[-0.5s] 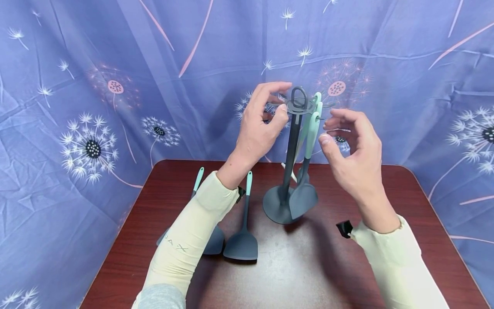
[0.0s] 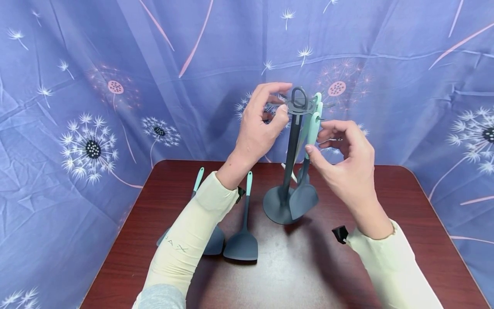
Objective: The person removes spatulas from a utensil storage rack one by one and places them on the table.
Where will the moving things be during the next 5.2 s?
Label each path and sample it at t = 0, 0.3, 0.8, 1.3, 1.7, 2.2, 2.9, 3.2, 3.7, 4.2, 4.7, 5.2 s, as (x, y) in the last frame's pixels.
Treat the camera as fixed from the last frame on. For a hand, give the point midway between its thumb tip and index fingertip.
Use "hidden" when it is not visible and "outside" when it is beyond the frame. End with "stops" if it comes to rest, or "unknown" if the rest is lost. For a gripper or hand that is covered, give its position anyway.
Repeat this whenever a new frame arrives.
gray angled spatula with mint handle: (306, 169) (306, 169) (306, 168) (306, 169) (307, 169) (307, 169) (312, 171) (318, 171) (328, 175) (338, 178) (341, 185) (343, 190)
right hand: (318, 136) (313, 140) (311, 146) (311, 147) (312, 146) (314, 147) (322, 147) (329, 147) (339, 148) (347, 151) (349, 153) (348, 156)

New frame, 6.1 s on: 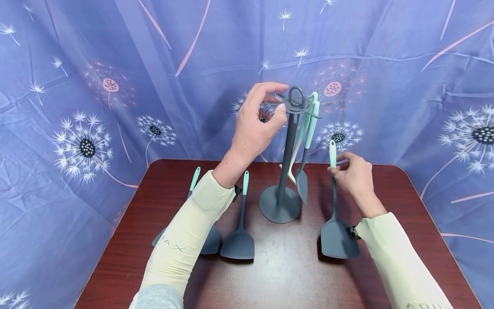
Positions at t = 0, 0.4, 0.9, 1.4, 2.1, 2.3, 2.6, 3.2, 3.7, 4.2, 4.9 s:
gray angled spatula with mint handle: (335, 199) (336, 203) (335, 209) (334, 213) (333, 217) stops
right hand: (335, 164) (334, 169) (332, 177) (330, 182) (329, 190) (329, 190) (330, 191) (330, 192) (334, 186) (336, 173) (333, 152)

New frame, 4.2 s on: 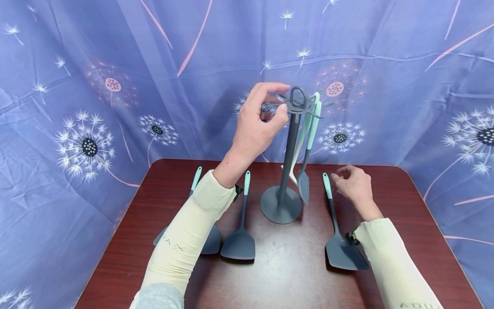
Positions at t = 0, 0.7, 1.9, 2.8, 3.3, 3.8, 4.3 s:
right hand: (338, 174) (335, 152) (317, 133) (313, 133) (314, 135) (315, 135) (318, 135)

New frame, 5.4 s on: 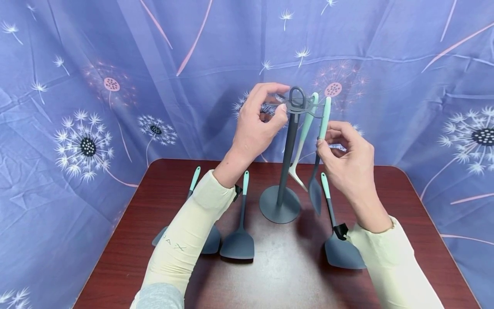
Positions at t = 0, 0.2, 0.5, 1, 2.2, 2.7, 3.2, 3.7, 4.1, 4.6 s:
gray spatula with mint handle: (318, 158) (319, 158) (321, 158) (329, 158) (356, 165) (370, 171) (379, 181) (383, 193) (384, 198) (381, 204)
right hand: (324, 134) (325, 134) (328, 133) (337, 134) (364, 137) (380, 141) (387, 148) (386, 158) (386, 162) (382, 170)

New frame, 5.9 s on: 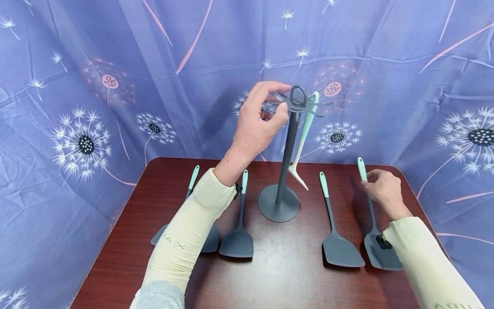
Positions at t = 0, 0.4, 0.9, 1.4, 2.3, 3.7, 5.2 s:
gray spatula with mint handle: (372, 213) (369, 213) (369, 217) (368, 218) stops
right hand: (368, 180) (365, 181) (365, 186) (363, 189) (363, 193) (362, 192) (347, 162)

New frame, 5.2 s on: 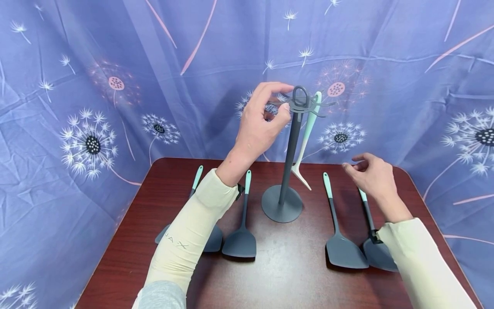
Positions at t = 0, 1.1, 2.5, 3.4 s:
right hand: (351, 162) (344, 163) (334, 149) (321, 141)

